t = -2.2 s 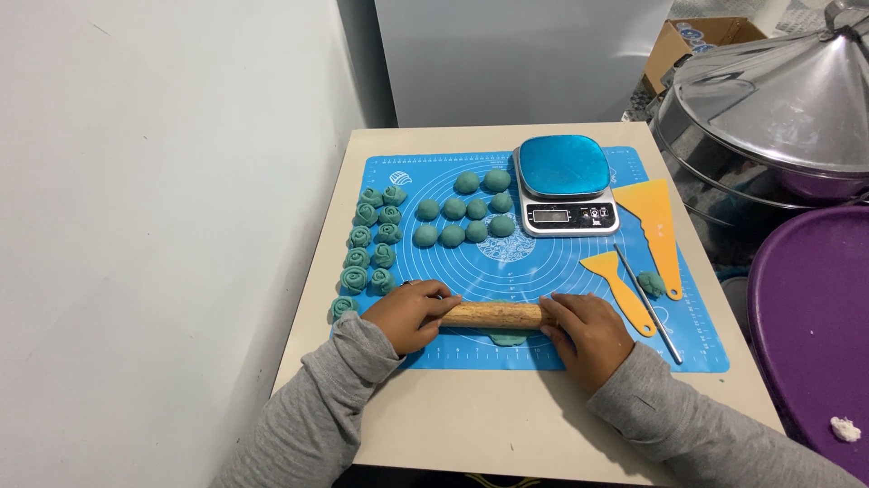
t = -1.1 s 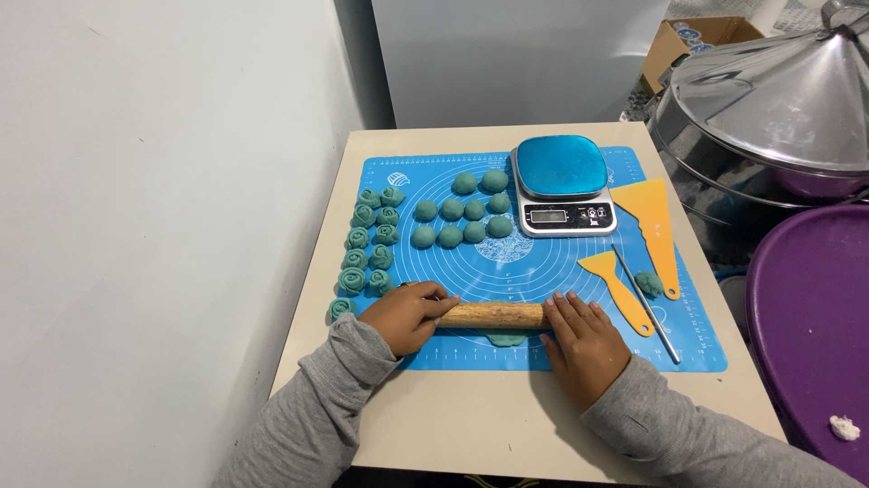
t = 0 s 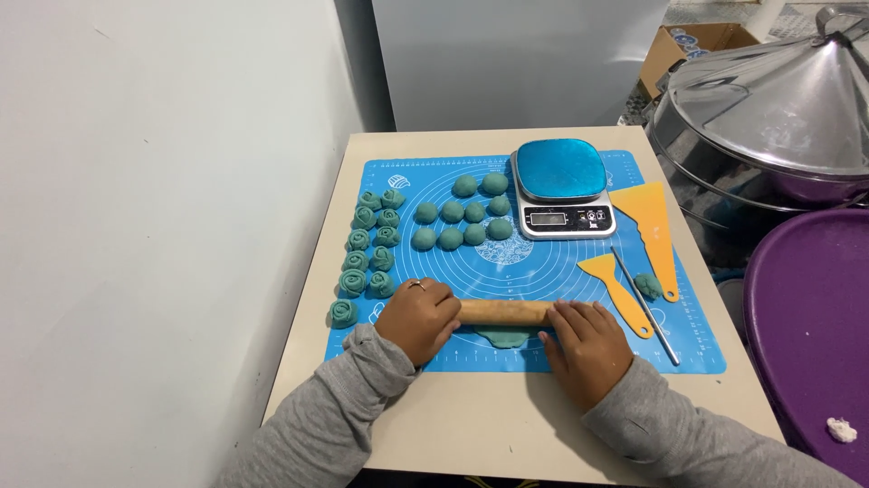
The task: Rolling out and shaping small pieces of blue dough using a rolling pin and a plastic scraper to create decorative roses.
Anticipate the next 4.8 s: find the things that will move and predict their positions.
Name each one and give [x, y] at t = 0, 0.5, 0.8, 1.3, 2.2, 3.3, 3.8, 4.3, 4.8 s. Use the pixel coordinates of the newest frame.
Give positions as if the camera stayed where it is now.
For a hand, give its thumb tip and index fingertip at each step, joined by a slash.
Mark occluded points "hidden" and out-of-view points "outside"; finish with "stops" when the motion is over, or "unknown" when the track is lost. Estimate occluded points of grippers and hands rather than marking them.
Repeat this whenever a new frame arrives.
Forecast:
wooden rolling pin: [502, 313] [504, 311] [508, 318] [510, 310] [511, 316] [507, 300] [514, 278] [512, 265] [512, 265]
left hand: [456, 321]/[453, 311] [460, 316]/[456, 308] [461, 318]/[460, 312] [482, 306]/[464, 277] [483, 318]/[464, 289] [477, 284]/[453, 245] [483, 305]/[489, 287] [487, 314]/[484, 304] [492, 309]/[490, 300]
right hand: [543, 335]/[548, 309] [541, 334]/[547, 306] [549, 326]/[550, 323] [543, 301]/[551, 279] [544, 326]/[549, 291] [535, 284]/[540, 254] [565, 285]/[562, 265] [552, 275]/[545, 255] [536, 286]/[528, 265]

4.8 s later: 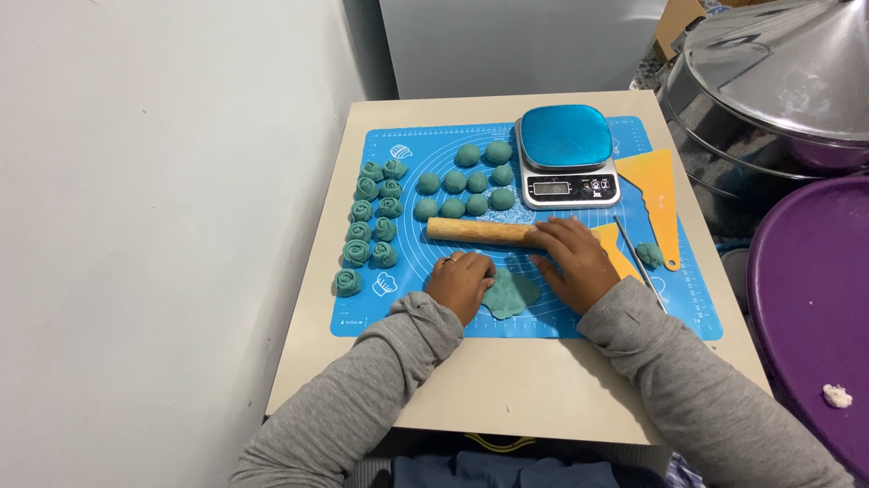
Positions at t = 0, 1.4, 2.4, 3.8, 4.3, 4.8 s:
wooden rolling pin: [512, 235] [514, 236] [514, 236] [512, 283] [512, 293] [512, 302]
left hand: [491, 278]/[490, 270] [496, 290]/[496, 268] [481, 277]/[481, 268] [487, 260]/[460, 233] [485, 295]/[467, 256] [490, 315]/[471, 274]
right hand: [535, 255]/[527, 234] [528, 287]/[527, 271] [550, 240]/[549, 214] [536, 256]/[551, 230] [545, 275]/[552, 247] [543, 295]/[553, 268]

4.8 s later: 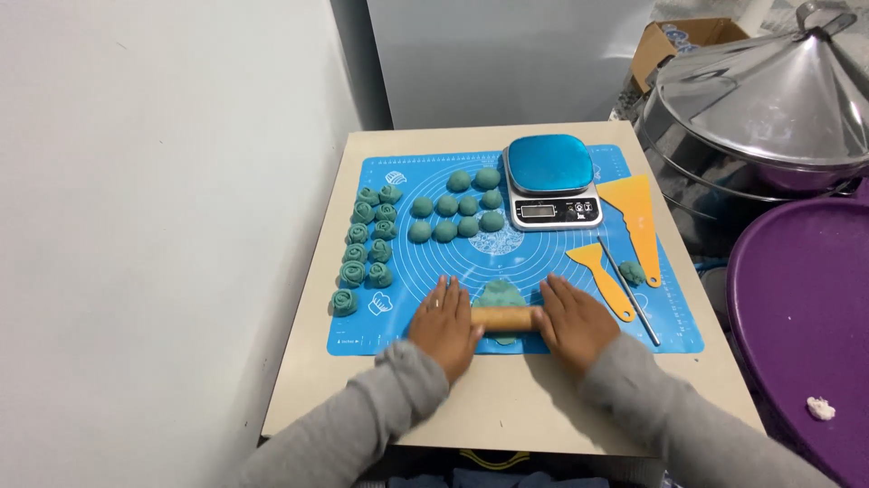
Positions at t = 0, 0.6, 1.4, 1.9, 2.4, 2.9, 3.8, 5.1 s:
wooden rolling pin: [504, 320] [503, 295] [502, 316] [503, 310] [501, 300] [500, 288] [529, 271] [526, 282]
left hand: [483, 332]/[464, 293] [491, 274]/[458, 249] [491, 334]/[466, 290] [479, 307]/[462, 272] [475, 294]/[461, 253] [476, 268]/[455, 233] [493, 298]/[487, 277] [458, 303]/[456, 284]
right hand: [533, 312]/[542, 287] [522, 259]/[532, 236] [531, 305]/[541, 276] [532, 289]/[542, 261] [524, 267]/[538, 235] [512, 244]/[529, 209] [550, 289]/[553, 264] [505, 303]/[500, 293]

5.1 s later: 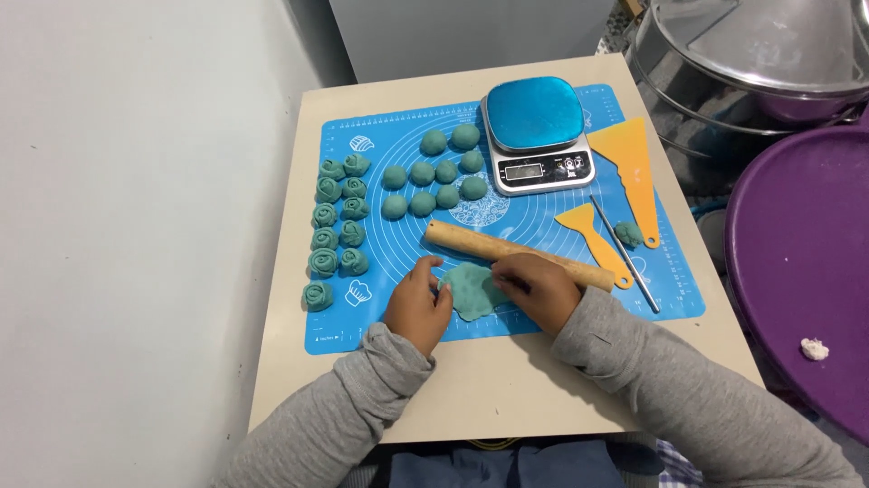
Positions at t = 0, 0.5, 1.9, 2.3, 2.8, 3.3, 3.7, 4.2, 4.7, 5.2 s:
flat sheet of blue dough: [474, 290] [480, 293] [456, 289] stops
small lump of blue dough: [627, 235] [627, 235] [544, 265] [512, 287] [508, 288] [509, 285] [509, 293] [509, 291] [516, 294] [514, 297]
left hand: [442, 285]/[439, 263] [465, 293]/[459, 268] [546, 292]/[529, 247] [518, 296]/[514, 270] [522, 293]/[520, 271] [513, 287]/[515, 266] [513, 298]/[511, 282] [510, 292]/[508, 275] [524, 301]/[523, 275] [520, 300]/[515, 283]
right hand: [494, 280]/[489, 270] [545, 245]/[540, 240] [545, 260]/[532, 247] [515, 284]/[515, 267] [522, 277]/[524, 282] [519, 276]/[515, 280] [512, 286]/[526, 301] [512, 285]/[527, 306] [514, 287]/[532, 307] [517, 300]/[519, 290]

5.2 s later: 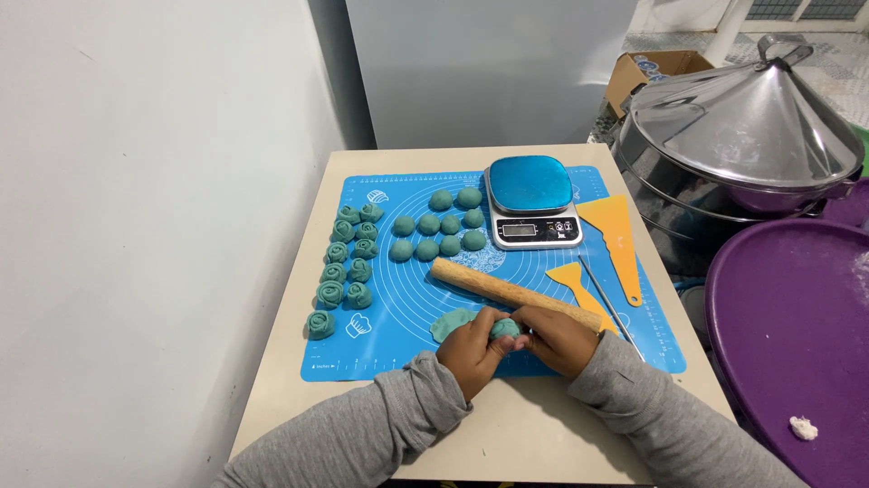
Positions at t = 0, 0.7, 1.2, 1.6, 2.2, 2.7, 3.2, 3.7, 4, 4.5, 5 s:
small lump of blue dough: [505, 329] [507, 328] [508, 330] [510, 333] [511, 333] [509, 333] [512, 334] [511, 334] [510, 333] [500, 318] [495, 313]
left hand: [510, 333]/[506, 320] [511, 332]/[511, 320] [516, 338]/[515, 317] [517, 339]/[517, 319] [521, 339]/[516, 319] [524, 342]/[514, 320] [520, 343]/[516, 320] [525, 344]/[514, 324] [525, 343]/[513, 327] [510, 319]/[500, 318] [506, 315]/[500, 300]
right hand: [507, 337]/[511, 331] [515, 339]/[518, 336] [518, 333]/[520, 344] [516, 324]/[514, 335] [519, 322]/[524, 340] [521, 325]/[526, 342] [520, 328]/[516, 330] [523, 326]/[526, 339] [524, 326]/[527, 337] [526, 321]/[524, 330] [539, 308]/[525, 300]

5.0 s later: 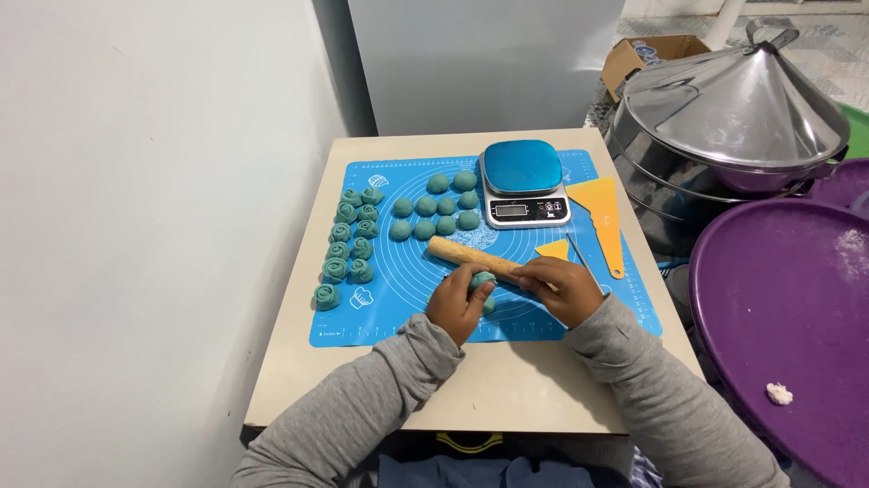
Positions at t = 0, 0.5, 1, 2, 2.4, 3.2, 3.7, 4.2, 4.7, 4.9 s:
small lump of blue dough: [482, 281] [495, 291] stops
left hand: [492, 282]/[487, 270] [503, 296]/[502, 281] stops
right hand: [522, 276]/[509, 268] [540, 271]/[522, 274] [546, 265]/[528, 274] [526, 275]/[514, 266] [540, 270]/[521, 276] [527, 282]/[522, 280] [531, 269]/[521, 270] [549, 265]/[534, 276] [534, 272]/[531, 278] [538, 273]/[536, 282]

